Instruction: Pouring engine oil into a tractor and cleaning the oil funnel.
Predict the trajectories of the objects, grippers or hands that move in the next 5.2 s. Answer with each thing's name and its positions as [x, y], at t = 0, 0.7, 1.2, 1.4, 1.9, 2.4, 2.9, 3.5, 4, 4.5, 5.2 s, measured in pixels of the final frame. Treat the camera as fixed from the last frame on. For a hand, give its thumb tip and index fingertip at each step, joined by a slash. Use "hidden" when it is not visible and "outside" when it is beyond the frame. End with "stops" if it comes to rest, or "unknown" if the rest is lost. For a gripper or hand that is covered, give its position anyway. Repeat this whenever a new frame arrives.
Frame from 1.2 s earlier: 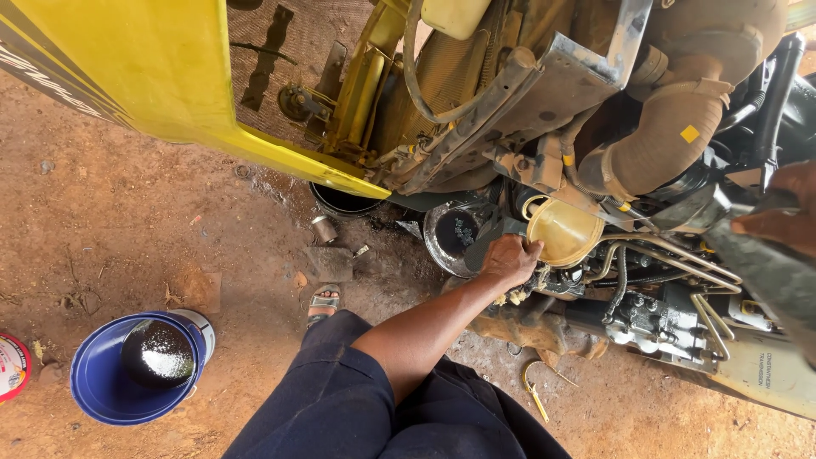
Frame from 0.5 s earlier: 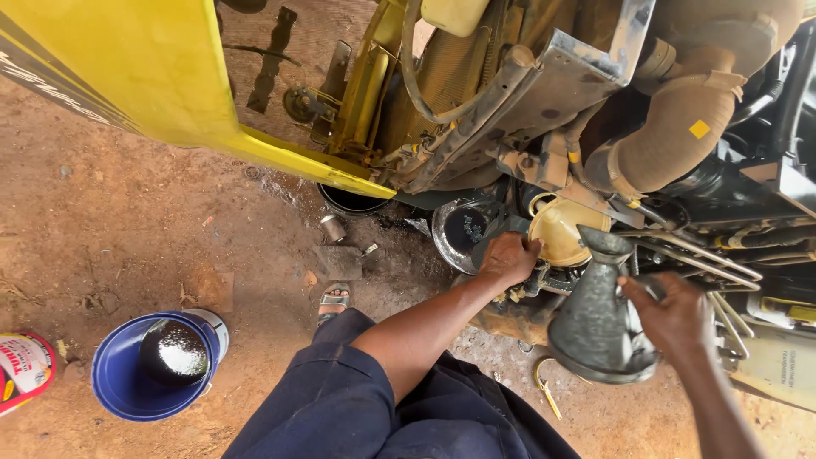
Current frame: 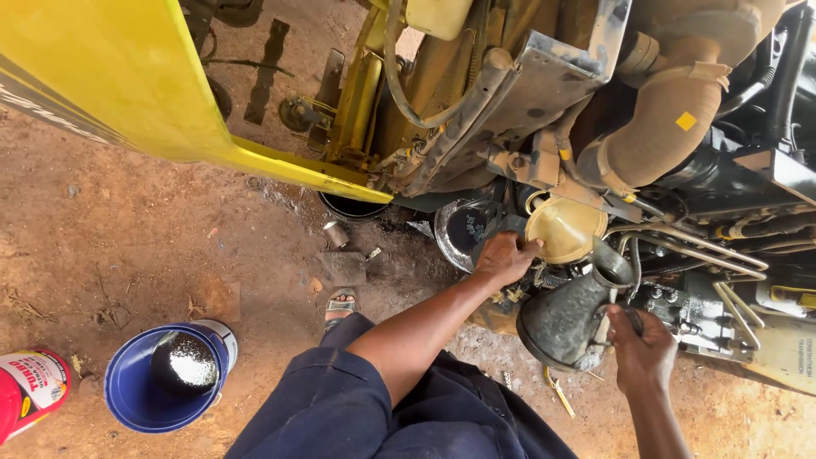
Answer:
grey metal oil pouring jug: [574, 315] [569, 327] [565, 331] [564, 332] [561, 337] [564, 340] [565, 344] [561, 344] [562, 344] [563, 344] [563, 353]
left hand: [541, 242]/[524, 254] [550, 254]/[528, 254] [535, 220]/[526, 237] [535, 227]/[519, 242] [529, 228]/[516, 251] [541, 249]/[530, 271] [539, 255]/[539, 263] [522, 220]/[516, 234] [527, 211]/[526, 206] [523, 220]/[520, 219] [526, 227]/[508, 196]
right hand: [609, 310]/[611, 316] [618, 327]/[620, 335] [613, 334]/[612, 336] [613, 335]/[613, 336] [611, 340]/[610, 345] [614, 345]/[611, 349] [616, 348]/[614, 351] [612, 346]/[609, 349] [613, 345]/[612, 350] [613, 346]/[611, 351] [613, 358]/[612, 361]

